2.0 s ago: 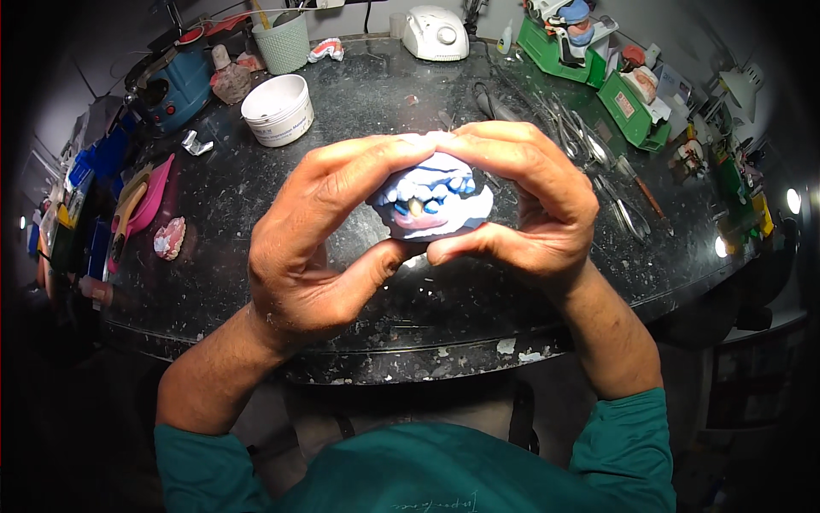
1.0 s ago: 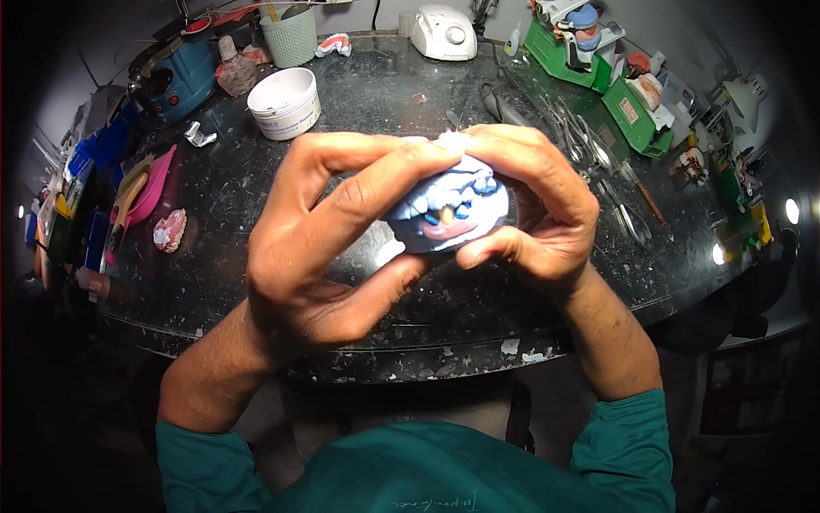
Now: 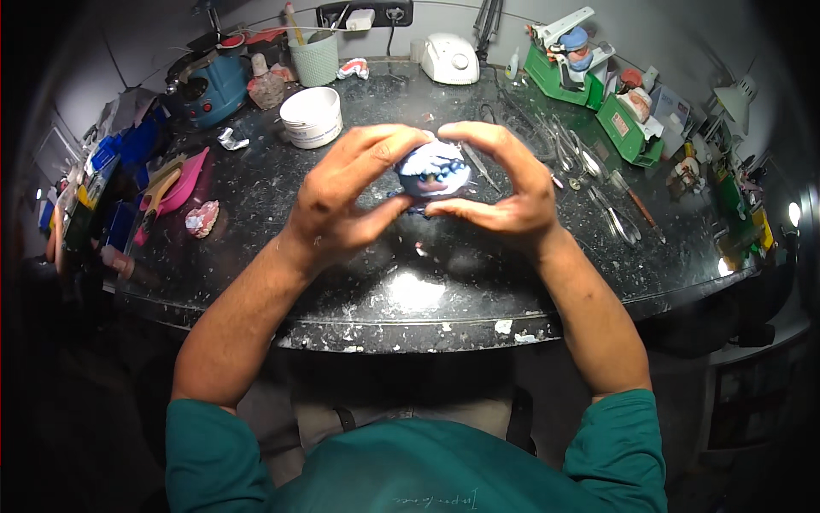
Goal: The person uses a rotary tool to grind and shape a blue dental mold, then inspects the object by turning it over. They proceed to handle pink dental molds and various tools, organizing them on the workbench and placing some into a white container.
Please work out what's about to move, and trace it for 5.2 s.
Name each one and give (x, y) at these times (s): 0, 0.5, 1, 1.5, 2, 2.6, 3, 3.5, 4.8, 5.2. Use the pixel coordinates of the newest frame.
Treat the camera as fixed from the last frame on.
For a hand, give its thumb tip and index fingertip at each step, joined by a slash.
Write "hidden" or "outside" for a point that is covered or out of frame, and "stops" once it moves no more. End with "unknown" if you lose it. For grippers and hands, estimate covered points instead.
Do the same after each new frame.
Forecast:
blue dental mold: (433, 171) (353, 93) (364, 70) (424, 172) (570, 82) (718, 386) (734, 410) (755, 324) hidden hidden
left hand: (405, 193)/(426, 134) (338, 123)/(347, 61) (349, 107)/(351, 50) (427, 202)/(421, 137) (553, 132)/(561, 44) (720, 379)/(752, 352) (735, 405)/(756, 387) (747, 301)/(751, 284) (677, 417)/(663, 423) (670, 424)/(654, 432)
right hand: (435, 205)/(455, 126) (466, 156)/(471, 130) (458, 174)/(457, 137) (451, 225)/(457, 162) (622, 322)/(615, 294) (716, 397)/(690, 375) (732, 405)/(715, 406) (759, 330)/(753, 331) (745, 237)/(743, 247) (747, 239)/(751, 247)

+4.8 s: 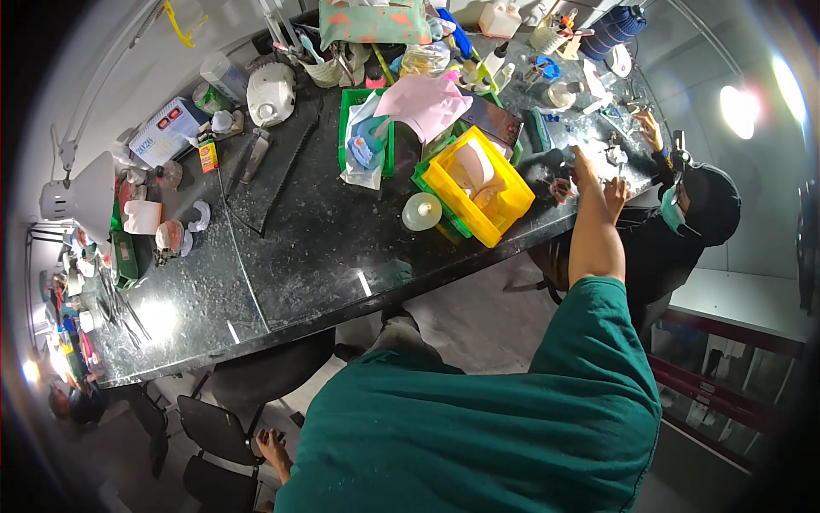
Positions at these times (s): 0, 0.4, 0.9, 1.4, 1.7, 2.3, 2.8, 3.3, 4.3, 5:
pink denture with sprue rods: (561, 190) (561, 190) hidden hidden hidden (142, 372) (116, 346) stops
left hand: (270, 429)/(262, 426) (274, 430)/(267, 428) (280, 426)/(274, 424) (298, 442)/(298, 441) (289, 464)/(292, 464) (179, 427)/(179, 424) (118, 371)/(118, 369) (113, 368)/(112, 368) (101, 367)/(97, 364) (82, 358)/(91, 359)
right hand: (570, 144)/(570, 159) (559, 155)/(584, 164) (546, 194)/(551, 189) (519, 276)/(498, 276) (373, 309)/(372, 305) (137, 356)/(143, 352) (131, 375)/(134, 370) (195, 405)/(204, 402) (202, 376)/(212, 372) (115, 448)/(108, 437)

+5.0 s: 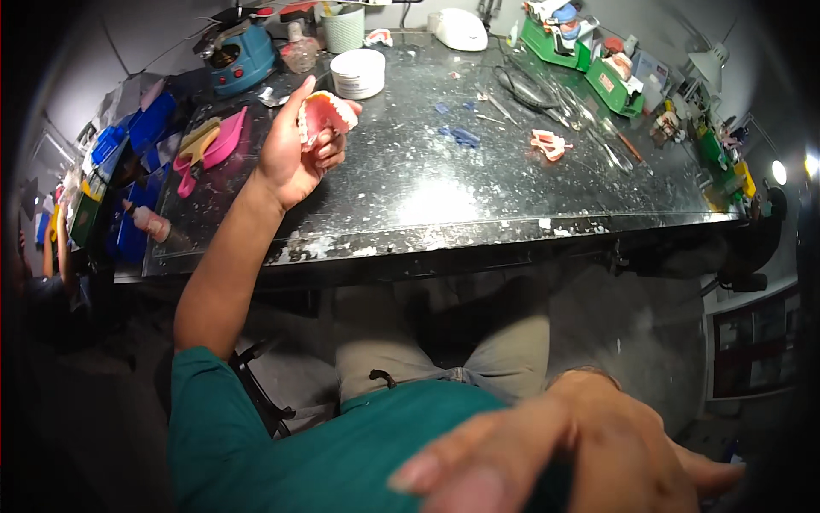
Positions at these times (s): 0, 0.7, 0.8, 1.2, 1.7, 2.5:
pink denture with white teeth: (324, 118) (366, 130) (354, 139) (372, 120) stops
white plastic container: (357, 73) (357, 73) (357, 73) (357, 73) (357, 73) (431, 71)
dark gray rotary tool handpiece: (528, 94) (528, 94) (528, 94) (529, 92) (556, 74) (548, 68)
left hand: (312, 81)/(357, 110) (367, 112)/(363, 122) (354, 120)/(349, 126) (459, 172)/(452, 129) (422, 100)/(399, 46) (439, 93)/(419, 46)
right hand: (682, 477)/(492, 506) (529, 90)/(542, 92) (536, 100)/(553, 100) (546, 114)/(554, 114) (564, 60)/(568, 54) (563, 64)/(564, 57)

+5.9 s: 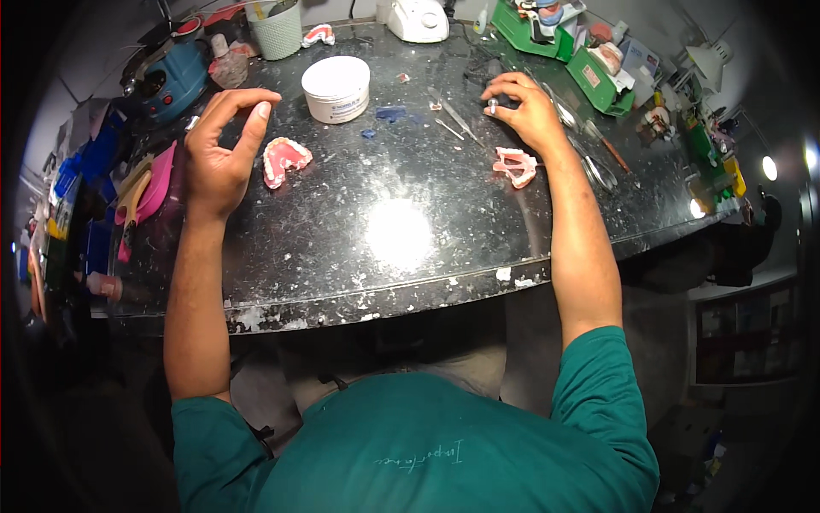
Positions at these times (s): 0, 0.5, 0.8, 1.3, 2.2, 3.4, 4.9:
dark gray rotary tool handpiece: (488, 77) (491, 74) (499, 60) (491, 68) (471, 68) (476, 70) (362, 133)
pink-tipped grinding bur: (492, 105) (496, 105) hidden hidden hidden (463, 100) (367, 40)
left hand: (262, 109)/(271, 100) (268, 110)/(274, 105) (284, 111)/(288, 106) (323, 127)/(324, 116) (308, 119)/(309, 110) (303, 137)/(300, 122) (394, 213)/(363, 221)
right hand: (487, 110)/(485, 94) (491, 109)/(489, 94) (521, 57)/(521, 47) (508, 72)/(507, 63) (498, 104)/(491, 92) (492, 105)/(473, 84) (379, 152)/(332, 156)

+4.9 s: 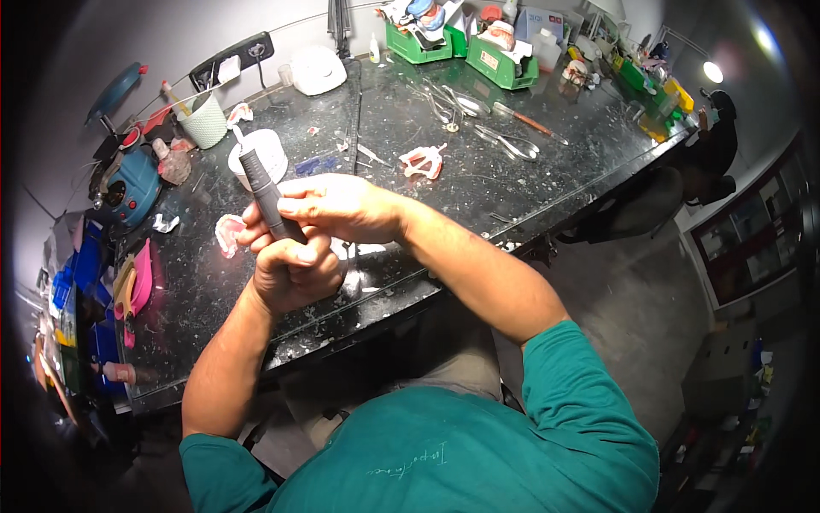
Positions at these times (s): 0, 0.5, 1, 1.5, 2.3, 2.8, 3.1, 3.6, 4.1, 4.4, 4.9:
pink denture with sprue rods: (422, 162) (422, 162) (422, 162) (422, 162) (373, 174) (307, 230) (301, 235) stops
pink denture with white teeth: (231, 233) (231, 233) (231, 233) (231, 233) (231, 233) (231, 233) (231, 233) (232, 241) (301, 138) (301, 156) (291, 167)
dark gray rotary tool handpiece: (268, 196) (288, 188) (314, 185) (104, 257) (79, 272) (90, 246) (90, 248) (118, 233) (148, 220) (220, 197) (239, 194)
pink-tipped grinding bur: (238, 132) (274, 131) (358, 72) (368, 92) (385, 124) stops
left hand: (309, 250)/(294, 263) (322, 206)/(328, 216) (336, 207)/(326, 231) (131, 191)/(153, 218) (95, 207)/(116, 228) (115, 192)/(133, 216) (115, 193)/(133, 217) unknown
right hand: (280, 207)/(254, 220) (292, 211)/(283, 201) (357, 87)/(361, 92) (358, 153)/(371, 140) (370, 166)/(363, 166) (294, 206)/(292, 225) (287, 216)/(292, 200) (245, 265)/(231, 220) (323, 111)/(290, 138) (327, 126)/(283, 149) (314, 147)/(282, 157)

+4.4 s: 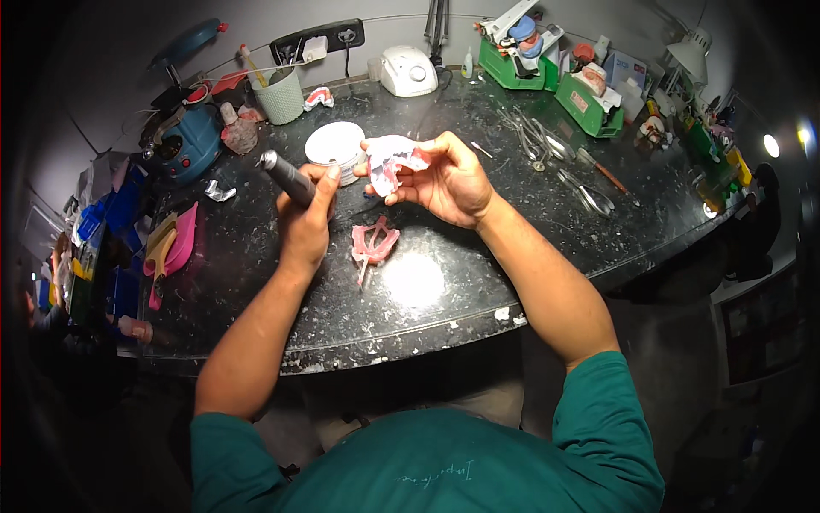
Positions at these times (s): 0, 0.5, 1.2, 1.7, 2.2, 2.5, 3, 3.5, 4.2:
pink denture with white teeth: (393, 162) (381, 171) (368, 170) (441, 180) (446, 171) stops
white plastic container: (336, 150) (336, 150) (336, 150) (336, 150) (336, 150) (336, 150) (336, 150) (334, 153) (333, 202)
dark gray rotary tool handpiece: (291, 181) (308, 184) (327, 196) (301, 178) (231, 149) (277, 200) (548, 124) (499, 167) (501, 171)
small cutting disc on mandrel: (538, 165) (538, 165) (538, 165) hidden hidden hidden hidden hidden (540, 103)
left hand: (332, 170)/(337, 182) (353, 185)/(351, 170) (353, 188)/(349, 162) (339, 169)/(326, 151) (291, 151)/(310, 126) (327, 201)/(353, 172) (411, 179)/(367, 111) (348, 170)/(310, 129) (342, 241)/(317, 159)
right hand: (426, 137)/(371, 148) (410, 157)/(369, 156) (395, 172)/(375, 158) (437, 194)/(435, 177) (344, 258)/(346, 232) (380, 231)/(417, 183) (556, 161)/(568, 128) (508, 178)/(521, 164) (532, 88)/(538, 96)

